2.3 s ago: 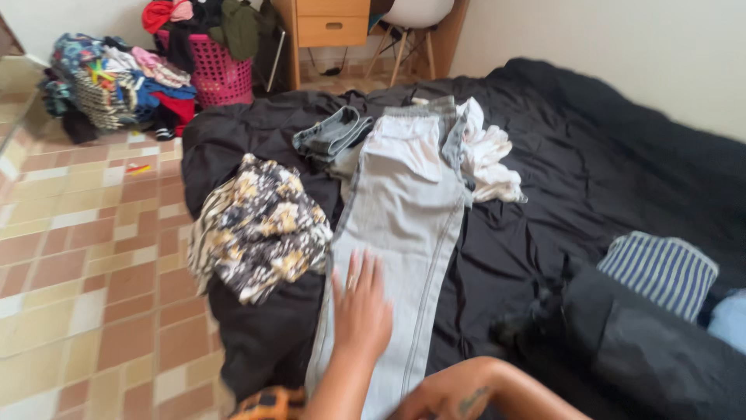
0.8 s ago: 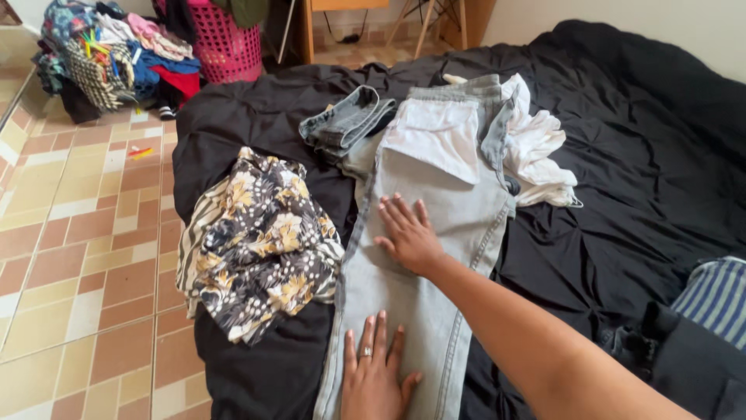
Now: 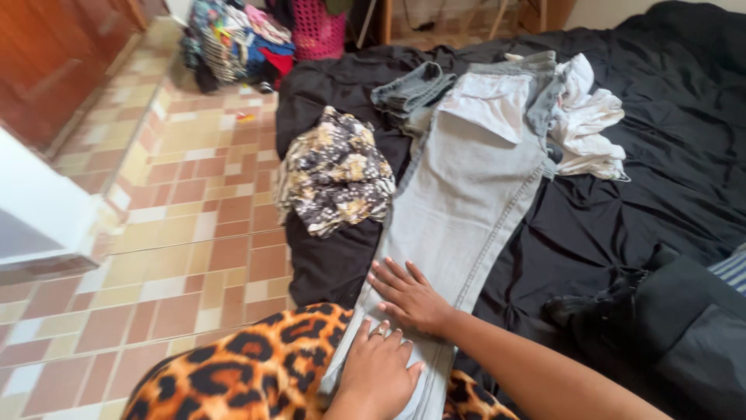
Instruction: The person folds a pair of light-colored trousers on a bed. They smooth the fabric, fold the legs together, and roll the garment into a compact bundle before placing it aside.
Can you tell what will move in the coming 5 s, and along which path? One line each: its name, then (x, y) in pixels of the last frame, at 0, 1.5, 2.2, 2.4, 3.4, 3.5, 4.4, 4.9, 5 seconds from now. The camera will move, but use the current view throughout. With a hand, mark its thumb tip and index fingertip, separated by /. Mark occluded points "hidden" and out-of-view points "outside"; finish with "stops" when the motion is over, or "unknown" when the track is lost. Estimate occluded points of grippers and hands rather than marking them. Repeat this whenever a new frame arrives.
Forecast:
light grey inside-out jeans: (452, 216) (460, 217) (460, 214) (465, 201) (467, 193) (466, 196) (453, 202) stops
left hand: (422, 366)/(406, 343) (341, 382)/(366, 317) (367, 328)/(372, 312) (387, 314)/(370, 317) (355, 296)/(359, 305) (355, 295)/(360, 310) (344, 301)/(344, 300) (354, 306)/(329, 294) (355, 308)/(332, 295)
right hand: (382, 311)/(372, 279) (451, 368)/(434, 346) (442, 403)/(431, 371) (449, 362)/(446, 361) (463, 339)/(450, 330) (465, 341)/(450, 333) (425, 358)/(422, 337) (424, 366)/(417, 353) (427, 369)/(416, 354)

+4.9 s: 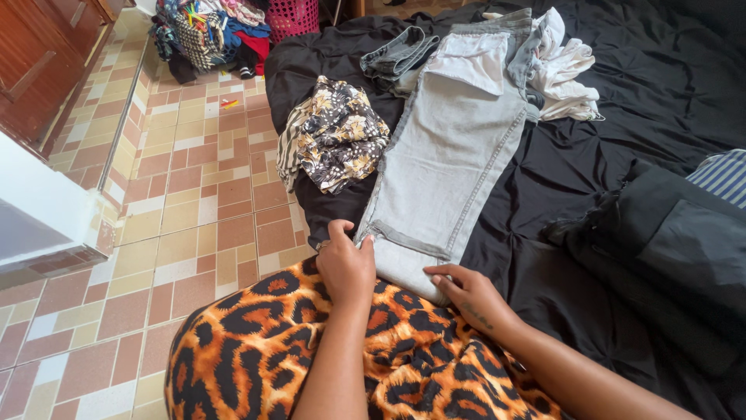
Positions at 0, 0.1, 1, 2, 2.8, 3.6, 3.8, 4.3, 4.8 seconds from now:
light grey inside-out jeans: (449, 154) (450, 154) (445, 157) (454, 143) (449, 148) (446, 146) (449, 148) (450, 140) (458, 140)
left hand: (371, 237)/(348, 228) (372, 239)/(351, 229) (366, 238)/(356, 238) (404, 219)/(394, 206) (400, 217)/(383, 199) (392, 214)/(373, 197) (391, 211)/(376, 196) (398, 214)/(370, 186) (393, 235)/(374, 181)
right hand: (437, 280)/(428, 275) (439, 282)/(428, 275) (446, 293)/(434, 273) (469, 235)/(457, 232) (474, 224)/(474, 225) (478, 275)/(465, 218) (464, 274)/(469, 211) (464, 246)/(455, 216) (488, 232)/(487, 222)

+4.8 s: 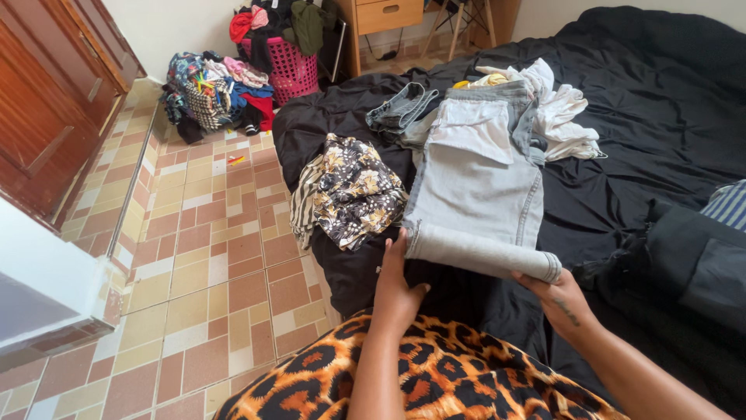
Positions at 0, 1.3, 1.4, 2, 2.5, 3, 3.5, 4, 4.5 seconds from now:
light grey inside-out jeans: (480, 187) (471, 216) (470, 215) (466, 218) stops
left hand: (425, 287)/(402, 233) (410, 271)/(410, 263) (414, 263)/(408, 259) (412, 260)/(405, 262) (409, 263)/(400, 262) (409, 265)/(403, 264) (409, 263)/(400, 270) (407, 277)/(388, 243) (424, 287)/(411, 262)
right hand: (519, 276)/(515, 265) (505, 288)/(496, 287) (503, 287)/(496, 288) (499, 294)/(498, 289) (517, 298)/(518, 281) (434, 330)/(428, 271) (464, 323)/(444, 276) (469, 330)/(456, 292) (458, 339)/(452, 294)

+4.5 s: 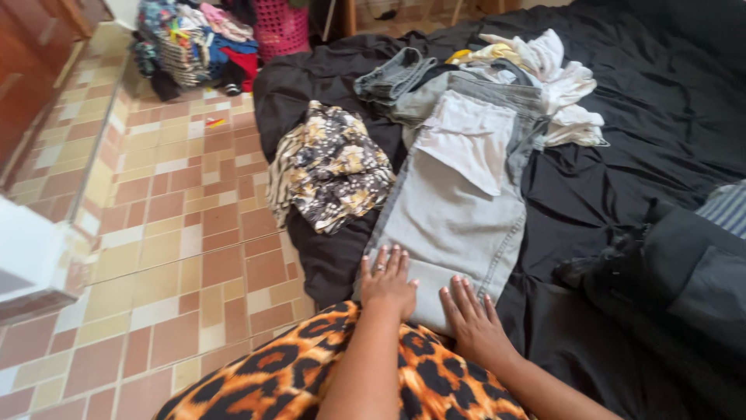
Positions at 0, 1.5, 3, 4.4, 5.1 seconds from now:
light grey inside-out jeans: (457, 204) (457, 204) (457, 204) (388, 137) (417, 194)
left hand: (416, 279)/(404, 250) (423, 314)/(391, 277) (448, 315)/(453, 283) (450, 271)/(449, 258) (435, 285)/(439, 266)
right hand: (447, 334)/(445, 287) (455, 336)/(466, 296) (547, 231)/(546, 225) (426, 65)/(421, 63) (403, 232)/(388, 216)

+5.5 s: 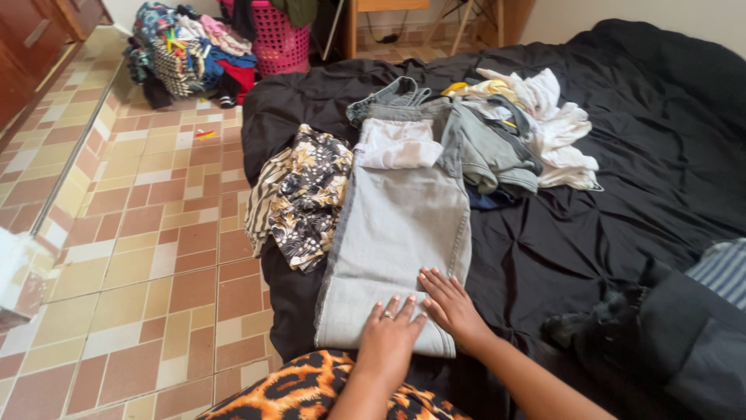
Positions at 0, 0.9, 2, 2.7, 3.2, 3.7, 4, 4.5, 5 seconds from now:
left hand: (403, 336)/(421, 312) (366, 343)/(359, 287) (356, 291)/(340, 295) (353, 293)/(342, 293) (355, 292)/(344, 291) (351, 318)/(335, 313) (349, 319)/(331, 316) (363, 294)/(344, 280) (354, 317)/(338, 284)
right hand: (427, 302)/(422, 275) (416, 364)/(412, 313) (429, 301)/(444, 290) (448, 322)/(455, 330) (452, 324)/(452, 333) (449, 348)/(457, 354) (459, 344)/(463, 351) (468, 316)/(471, 294) (432, 330)/(453, 299)

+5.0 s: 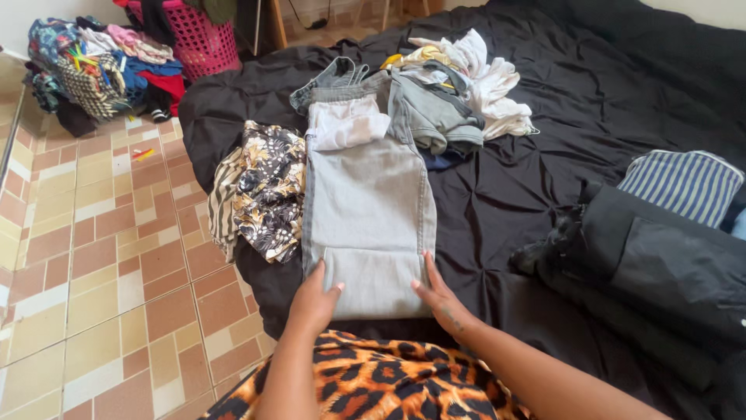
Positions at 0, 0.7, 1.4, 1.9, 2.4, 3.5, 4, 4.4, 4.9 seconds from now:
light grey inside-out jeans: (368, 201) (383, 187) (392, 191) (400, 198) (393, 201) (385, 203) stops
left hand: (341, 282)/(319, 257) (349, 274)/(314, 258) (347, 286)/(330, 233) (366, 286)/(356, 274) (363, 267)/(353, 264) (340, 266)/(326, 256) (335, 265)/(333, 233) (398, 268)/(382, 238) (388, 301)/(376, 241)
right hand: (412, 275)/(426, 248) (430, 302)/(404, 263) (457, 272)/(430, 261) (456, 244)/(434, 215) (446, 268)/(444, 249) (447, 249)/(451, 265) (450, 257)/(456, 227) (391, 263)/(398, 230) (417, 276)/(432, 235)

